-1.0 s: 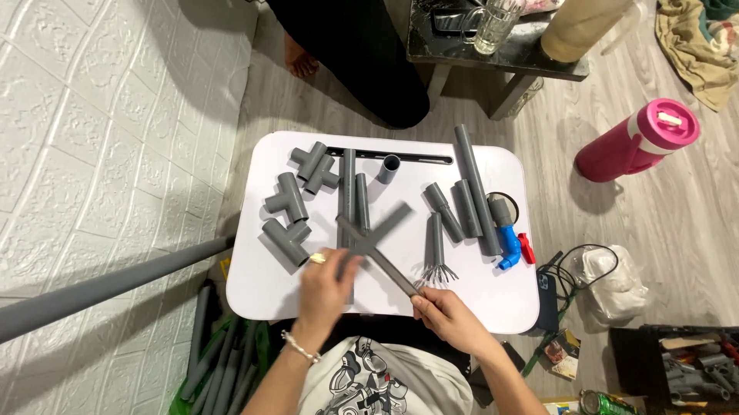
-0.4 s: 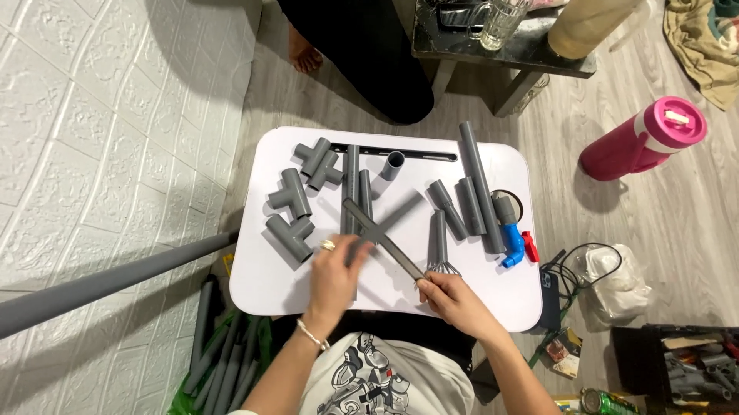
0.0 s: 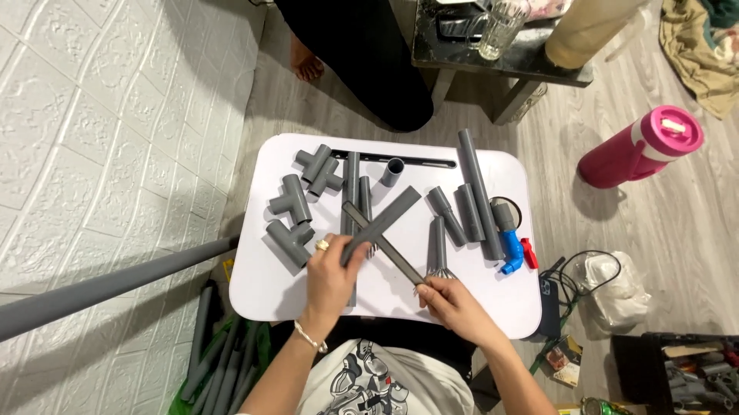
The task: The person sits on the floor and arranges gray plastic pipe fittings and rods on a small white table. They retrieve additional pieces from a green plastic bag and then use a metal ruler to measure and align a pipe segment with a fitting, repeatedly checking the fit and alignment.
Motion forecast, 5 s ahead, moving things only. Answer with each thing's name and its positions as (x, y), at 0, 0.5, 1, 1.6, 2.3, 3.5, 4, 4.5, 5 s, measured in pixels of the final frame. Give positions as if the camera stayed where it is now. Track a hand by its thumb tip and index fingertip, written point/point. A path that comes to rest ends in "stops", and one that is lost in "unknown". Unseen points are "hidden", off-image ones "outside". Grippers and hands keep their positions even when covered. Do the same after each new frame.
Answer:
gray plastic pipe segment: (379, 224) (393, 239) (371, 228) (391, 222) (425, 241) (388, 214) (397, 234) (361, 219) (400, 237)
flat metal ruler-like bar: (388, 248) (386, 244) (387, 256) (397, 242) (401, 225) (393, 233) (389, 233) (386, 248) (383, 233)
left hand: (375, 248)/(361, 246) (377, 259)/(363, 256) (364, 251)/(352, 248) (386, 245)/(371, 247) (408, 255)/(391, 255) (363, 242)/(350, 244) (368, 256)/(360, 251) (351, 249)/(342, 253) (379, 261)/(368, 260)
right hand: (420, 285)/(424, 306) (415, 287)/(421, 309) (421, 293)/(427, 314) (433, 279)/(434, 303) (432, 269)/(431, 294) (439, 290)/(422, 268) (436, 290)/(422, 268) (439, 290)/(421, 269) (433, 279)/(416, 258)

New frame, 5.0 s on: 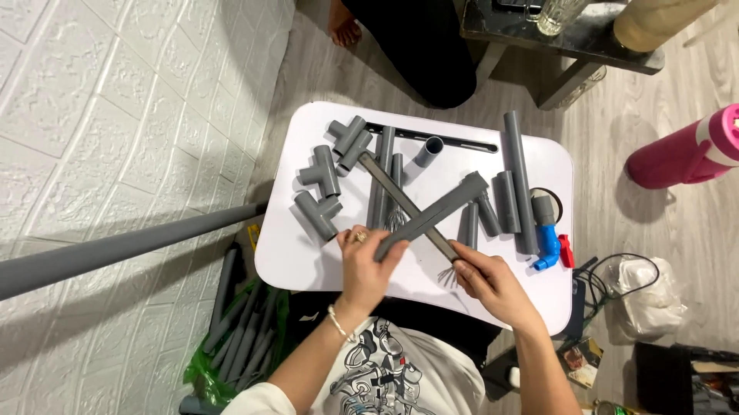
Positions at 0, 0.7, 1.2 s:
gray plastic pipe segment: (430, 217) (425, 210) (402, 199)
left hand: (406, 239)/(393, 237) (402, 231)/(388, 232) (383, 226)/(373, 223)

